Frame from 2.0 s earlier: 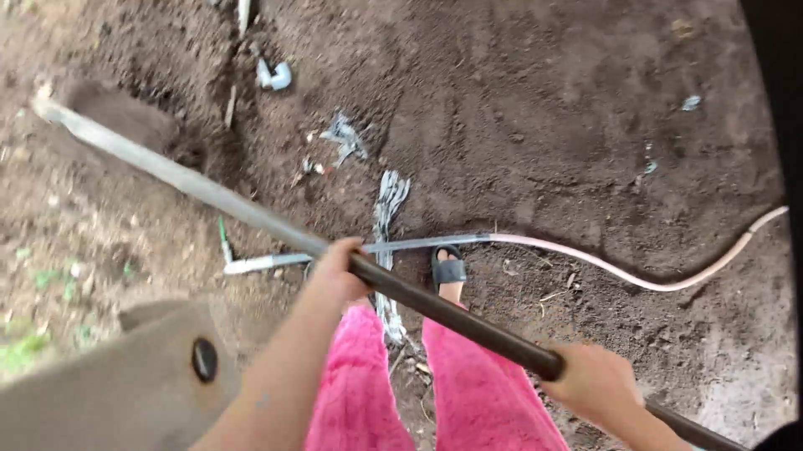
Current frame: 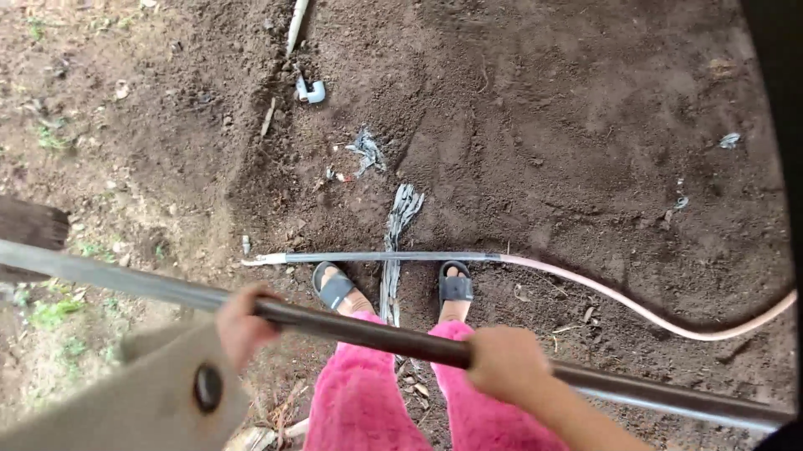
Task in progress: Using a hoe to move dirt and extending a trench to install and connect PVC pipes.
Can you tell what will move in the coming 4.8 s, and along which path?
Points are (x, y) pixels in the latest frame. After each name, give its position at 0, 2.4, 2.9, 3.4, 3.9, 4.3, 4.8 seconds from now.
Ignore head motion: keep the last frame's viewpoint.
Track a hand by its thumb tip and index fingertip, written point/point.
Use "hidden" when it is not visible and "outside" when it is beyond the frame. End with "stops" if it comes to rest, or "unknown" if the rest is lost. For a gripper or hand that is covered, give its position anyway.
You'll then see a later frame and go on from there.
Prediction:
long wooden-handled hoe: (320, 324) (214, 275) (193, 266) (254, 269) (232, 277) (192, 282) (237, 281)
left hand: (278, 297)/(266, 296) (255, 329)/(242, 326) (205, 314)/(233, 311) (243, 301)/(268, 307) (236, 296)/(238, 300) (191, 309)/(214, 306) (234, 329)/(244, 327)
right hand: (476, 366)/(472, 369) (164, 205)/(158, 193) (157, 163)/(158, 161) (271, 147)/(267, 155) (228, 142)/(223, 153) (188, 136)/(179, 142) (197, 134)/(207, 139)

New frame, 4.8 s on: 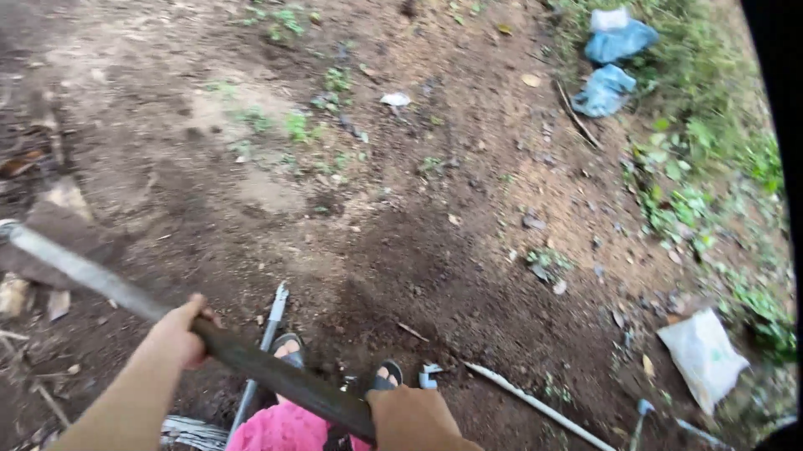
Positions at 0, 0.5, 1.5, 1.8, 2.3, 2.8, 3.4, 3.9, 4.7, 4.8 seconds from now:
long wooden-handled hoe: (245, 358) (388, 380) (402, 419) (379, 395) (428, 407) (473, 378) (484, 388) (472, 400) (417, 376) (411, 372)
left hand: (206, 296)/(203, 309) (368, 354)/(369, 355) (363, 385)/(361, 386) (354, 362)/(350, 368) (387, 369)/(386, 370) (403, 332)/(400, 341) (431, 345)/(411, 365) (415, 378)/(407, 350) (361, 322)/(361, 333) (348, 316)/(350, 329)
right hand: (382, 430)/(380, 419) outside/(548, 450) outside outside outside (588, 434)/(573, 428) (577, 438)/(562, 433) outside/(557, 450) (517, 432)/(509, 433) (515, 429)/(502, 425)

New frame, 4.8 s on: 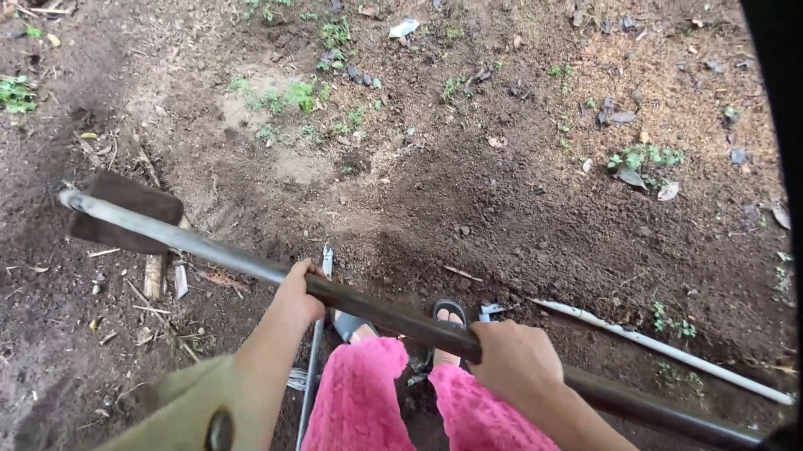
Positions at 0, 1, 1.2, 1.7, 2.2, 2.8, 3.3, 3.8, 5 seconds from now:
long wooden-handled hoe: (358, 303) (413, 316) (415, 313) (456, 175) (491, 276) (457, 211) (462, 202) (451, 215) (451, 215)
long white PVC pipe with green section and elbow: (575, 313) (575, 313) (575, 313) (575, 313) (575, 313) (575, 313) (575, 313) (575, 313) (554, 283)
left hand: (310, 259)/(307, 270) (389, 283)/(383, 286) (391, 276)/(387, 282) (393, 149)/(400, 164) (489, 241)/(494, 266) (443, 196)/(443, 200) (459, 197)/(452, 196) (581, 294)/(576, 292) (392, 256)/(383, 259)
right hand: (487, 358)/(476, 354) (532, 371)/(550, 369) (532, 371)/(547, 375) (574, 215)/(578, 204) (617, 304)/(621, 287) (617, 230)/(625, 223) (603, 230)/(603, 216) (620, 316)/(617, 334) unknown

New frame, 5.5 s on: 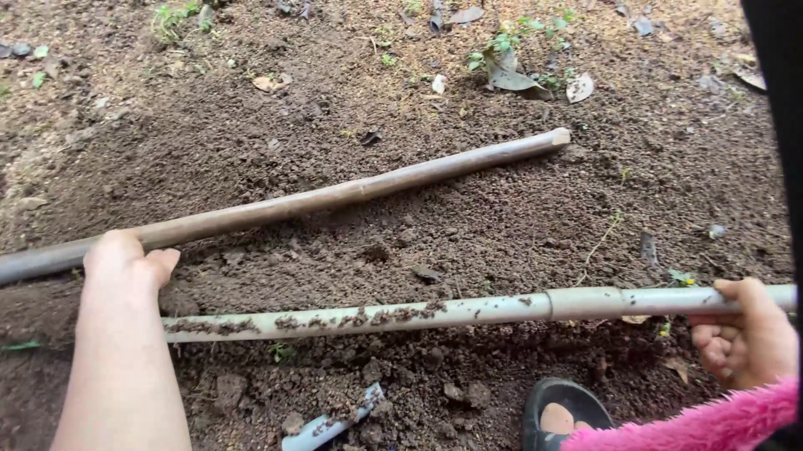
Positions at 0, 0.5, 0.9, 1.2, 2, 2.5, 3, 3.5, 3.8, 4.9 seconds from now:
long wooden-handled hoe: (188, 228) (157, 114) (126, 123) stops
long white PVC pipe with green section and elbow: (470, 309) (468, 307) (466, 292) (464, 301) (468, 235) (459, 227) (483, 223) (478, 232) (480, 232) (493, 230)
left hand: (167, 250)/(134, 250) (85, 143)/(77, 134) (65, 340)/(69, 353) (82, 304)/(54, 340) (125, 209)/(78, 223) (157, 215)/(79, 225) (186, 217)/(114, 224) (197, 224)/(137, 228) (196, 223)/(133, 228) (214, 223)/(159, 226)
right hand: (722, 279)/(693, 311) (706, 274)/(684, 303) (702, 257)/(690, 269) (696, 270)/(679, 287) (691, 230)/(674, 241) (650, 219)/(638, 226) (664, 210)/(649, 214) (652, 219)/(644, 226) (653, 216)/(648, 223) (662, 219)/(655, 232)

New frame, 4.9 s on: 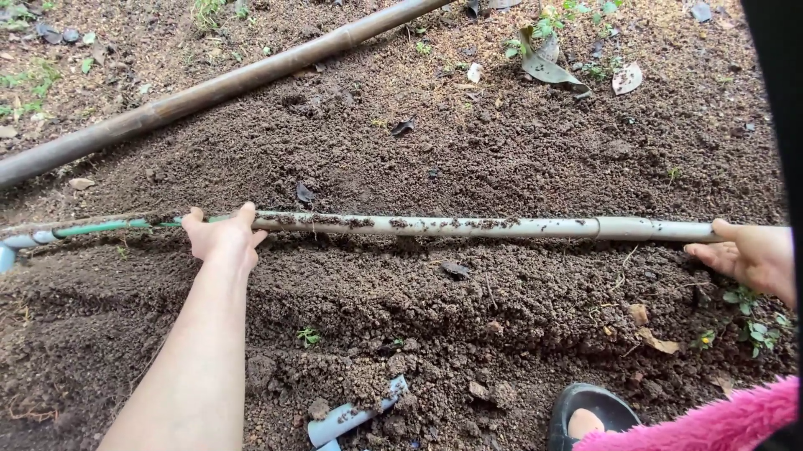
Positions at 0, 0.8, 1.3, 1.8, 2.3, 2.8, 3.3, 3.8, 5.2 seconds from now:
long wooden-handled hoe: (169, 108) (169, 108) (169, 108) (169, 108) (141, 122) (156, 133) (133, 164) outside outside
long white PVC pipe with green section and elbow: (524, 227) (517, 224) (526, 225) (498, 222) (476, 220) (484, 218) (507, 198) stops
left hand: (250, 210)/(199, 210) (256, 209)/(189, 206) (214, 209)/(236, 203) (245, 176)/(235, 176) (256, 181)/(256, 170) (271, 180)/(270, 169) (161, 151)/(248, 155) outside unknown
right hand: (713, 223)/(704, 237) (679, 234)/(670, 237) (602, 234)/(594, 229) (426, 183)/(416, 179) (327, 70)/(309, 51) (330, 87)/(315, 72) (274, 120)/(267, 104) unknown

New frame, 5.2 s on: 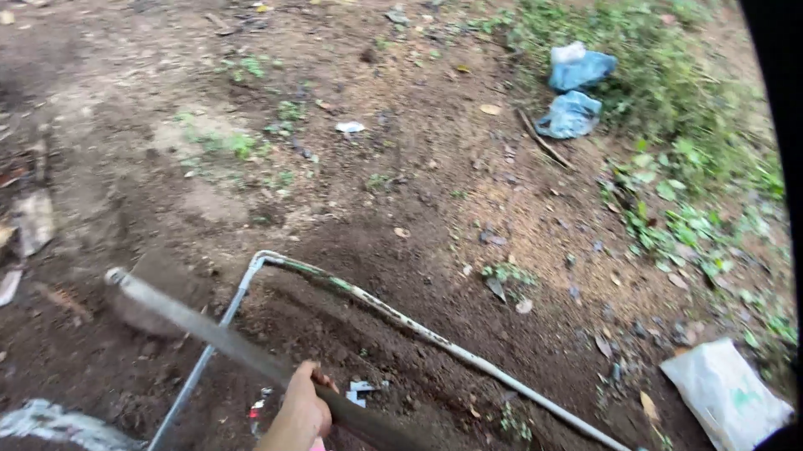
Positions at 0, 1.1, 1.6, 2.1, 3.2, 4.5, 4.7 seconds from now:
long wooden-handled hoe: (289, 376) outside (214, 441) outside outside outside outside
left hand: (319, 364)/(315, 378) (315, 432)/(311, 443) (201, 410)/(194, 418) outside outside (180, 441)/(172, 450) (189, 432)/(181, 446)

